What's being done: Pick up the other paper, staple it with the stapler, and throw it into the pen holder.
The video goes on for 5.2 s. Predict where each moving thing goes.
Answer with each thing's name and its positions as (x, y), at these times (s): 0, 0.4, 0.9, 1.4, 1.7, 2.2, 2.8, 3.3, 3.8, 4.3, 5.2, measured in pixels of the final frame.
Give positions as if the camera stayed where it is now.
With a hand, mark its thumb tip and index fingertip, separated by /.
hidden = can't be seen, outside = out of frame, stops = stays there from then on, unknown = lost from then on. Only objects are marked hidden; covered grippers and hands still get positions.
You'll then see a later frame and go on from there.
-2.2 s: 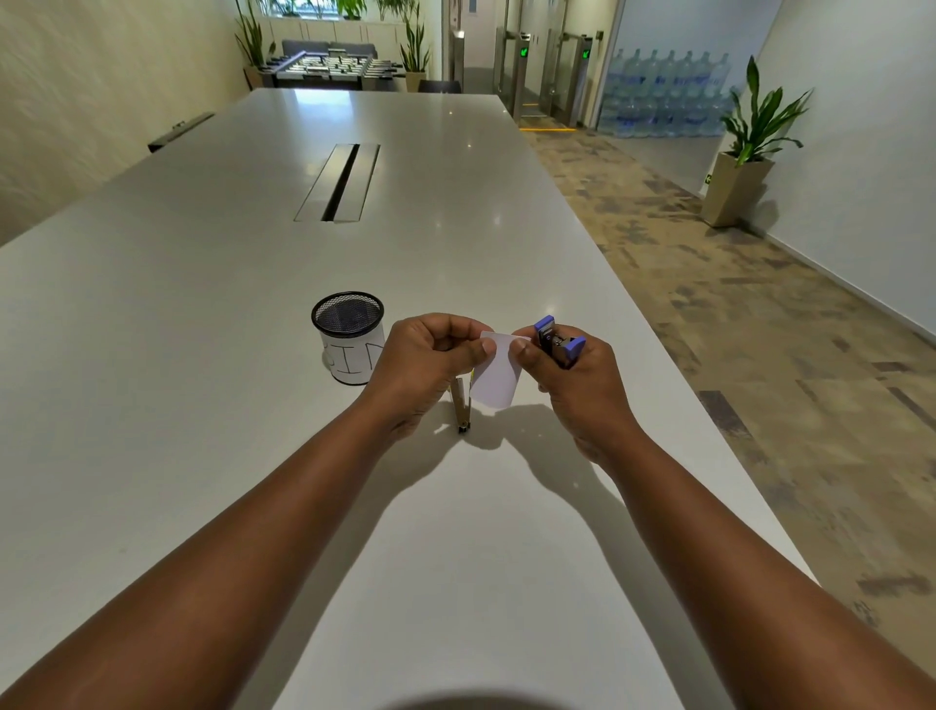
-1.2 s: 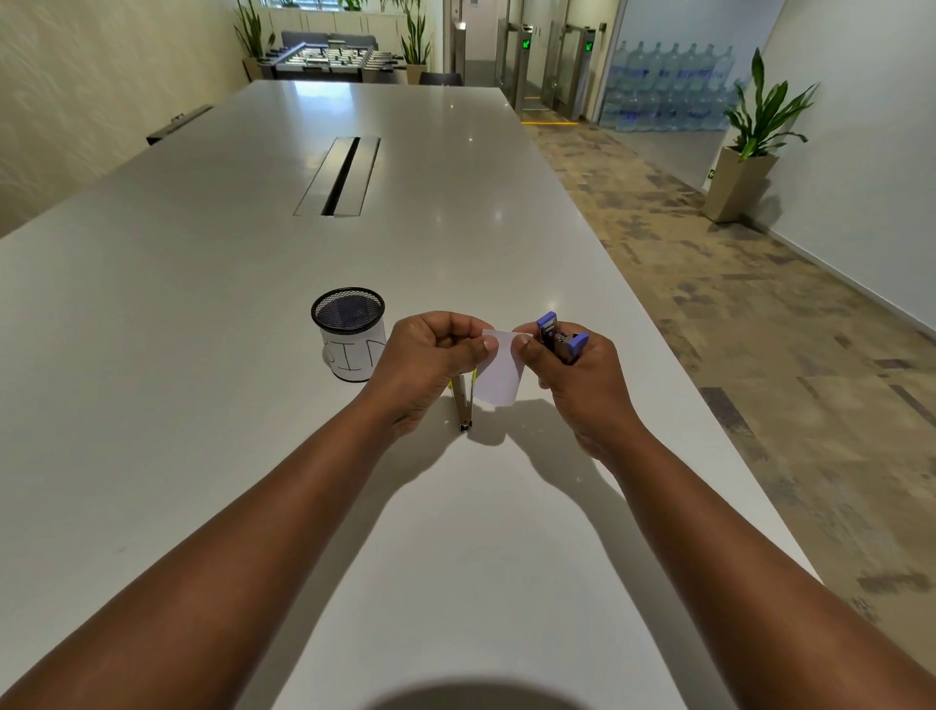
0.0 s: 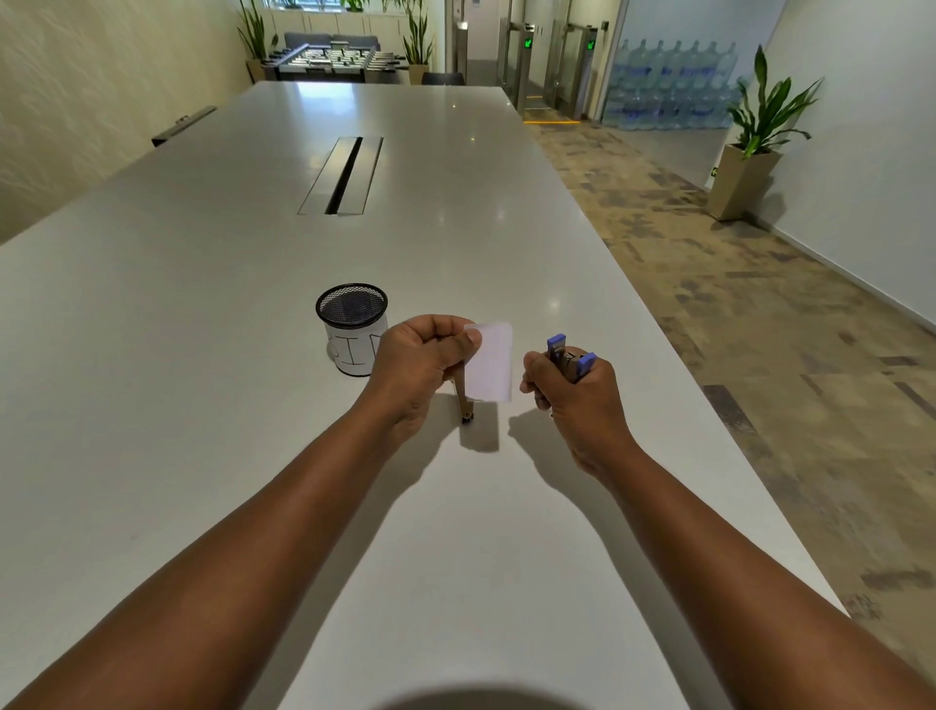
small white paper slip: (490, 363) (499, 372) (503, 371) (506, 383) (501, 394) (501, 392) (484, 379) (500, 377) (480, 350) (492, 360) (478, 358)
blue-tipped metal stapler: (566, 365) (554, 362) (563, 360) (564, 360) (555, 361) (549, 368) (544, 366) (562, 357) (525, 403) (502, 409) (503, 403)
left hand: (477, 340)/(473, 334) (486, 347)/(482, 343) (492, 347)/(487, 342) (494, 357)/(502, 345) (508, 344)/(511, 346) (490, 346)/(500, 346) (466, 335)/(470, 341) (472, 367)/(468, 359) (456, 353)/(454, 336) (472, 371)/(464, 354) (455, 364)/(449, 352)
right hand: (532, 352)/(529, 380) (516, 357)/(511, 372) (522, 347)/(515, 366) (521, 353)/(525, 375) (514, 352)/(524, 379) (511, 360)/(546, 393) (505, 362)/(521, 388) (528, 338)/(542, 374) (512, 370)/(508, 369) (487, 374)/(481, 361) (486, 367)/(487, 364)

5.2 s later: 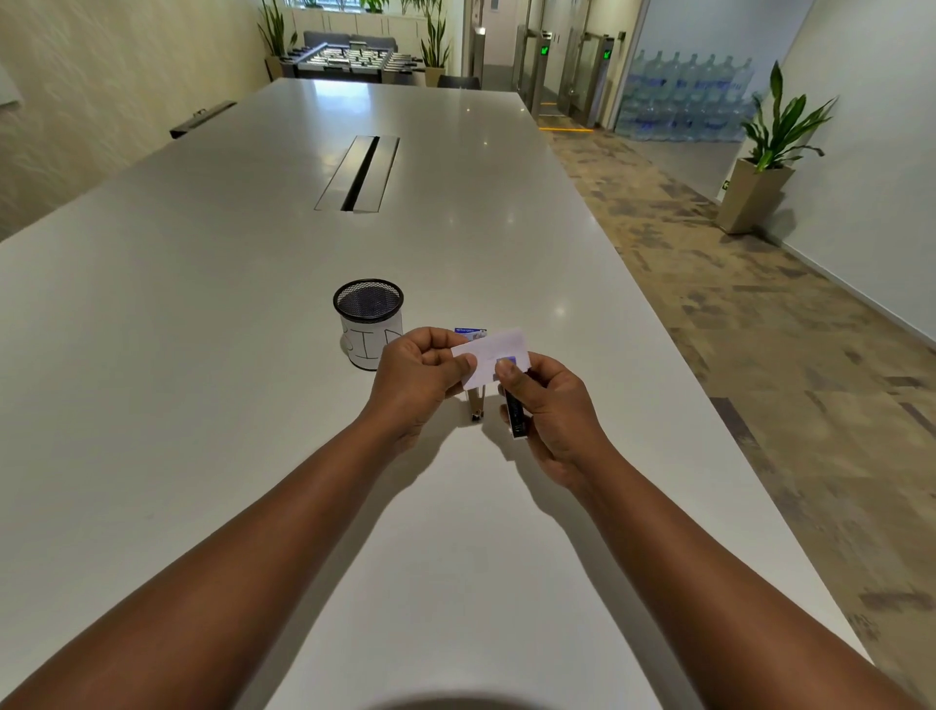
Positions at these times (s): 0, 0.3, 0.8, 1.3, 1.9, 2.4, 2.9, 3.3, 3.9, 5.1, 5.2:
small white paper slip: (491, 356) (465, 341) (463, 340) (470, 334) (494, 299) (481, 280) (492, 283) (495, 286) (495, 286) (492, 296) (488, 294)
blue-tipped metal stapler: (515, 401) (535, 390) (524, 384) (523, 390) stops
left hand: (469, 361)/(464, 349) (446, 353)/(440, 342) (445, 351)/(439, 340) (453, 343)/(445, 332) (458, 275)/(467, 294) (465, 278)/(451, 239) (458, 283)/(476, 269) (465, 276)/(476, 270) (468, 277)/(477, 270) (482, 296)/(472, 285) (481, 307)/(470, 285)
right hand: (500, 365)/(500, 362) (523, 371)/(530, 361) (513, 368)/(544, 385) (504, 369)/(537, 376) (522, 294)/(518, 275) (518, 280)/(516, 269) (518, 285)/(508, 271) (518, 298)/(506, 284) (518, 299)/(506, 285) (511, 299)/(499, 270) (510, 299)/(499, 270)

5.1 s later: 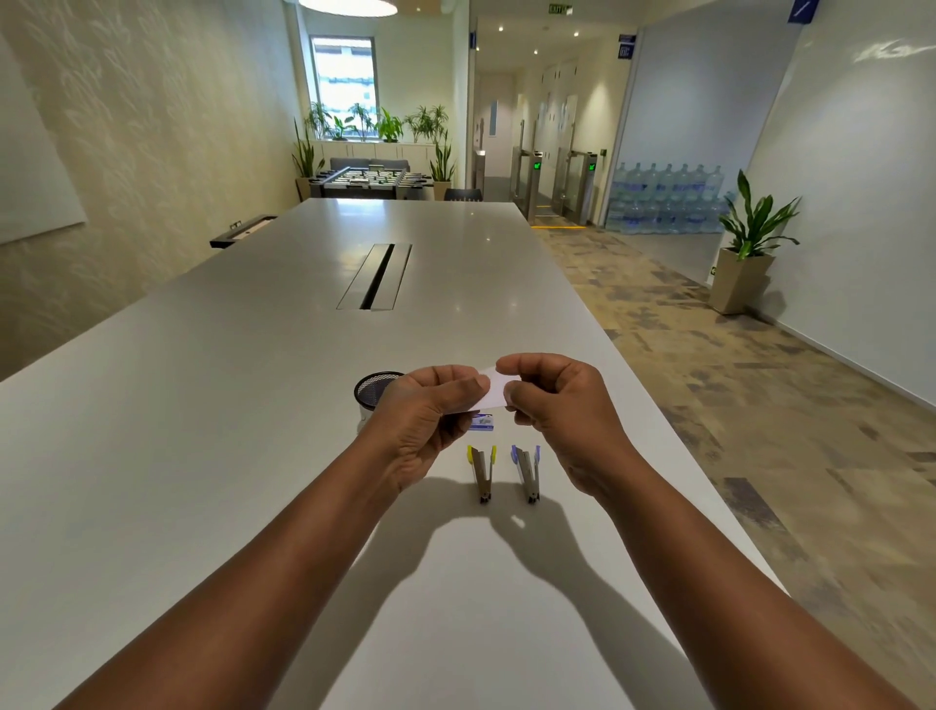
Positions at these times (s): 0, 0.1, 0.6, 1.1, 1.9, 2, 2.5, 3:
small white paper slip: (494, 388) (491, 386) (484, 394) (484, 394) (467, 406) (462, 405) (447, 428) (407, 376)
left hand: (486, 389)/(477, 379) (485, 397)/(475, 379) (479, 409)/(469, 387) (477, 409)/(469, 383) (436, 428)/(451, 391) (434, 424)/(448, 392) (425, 438)/(417, 425) (341, 467)/(358, 461)
right hand: (510, 390)/(499, 367) (510, 390)/(499, 367) (506, 400)/(493, 372) (505, 399)/(494, 372) (492, 419)/(480, 388) (483, 419)/(476, 384) (476, 426)/(473, 420) (437, 368)/(419, 359)

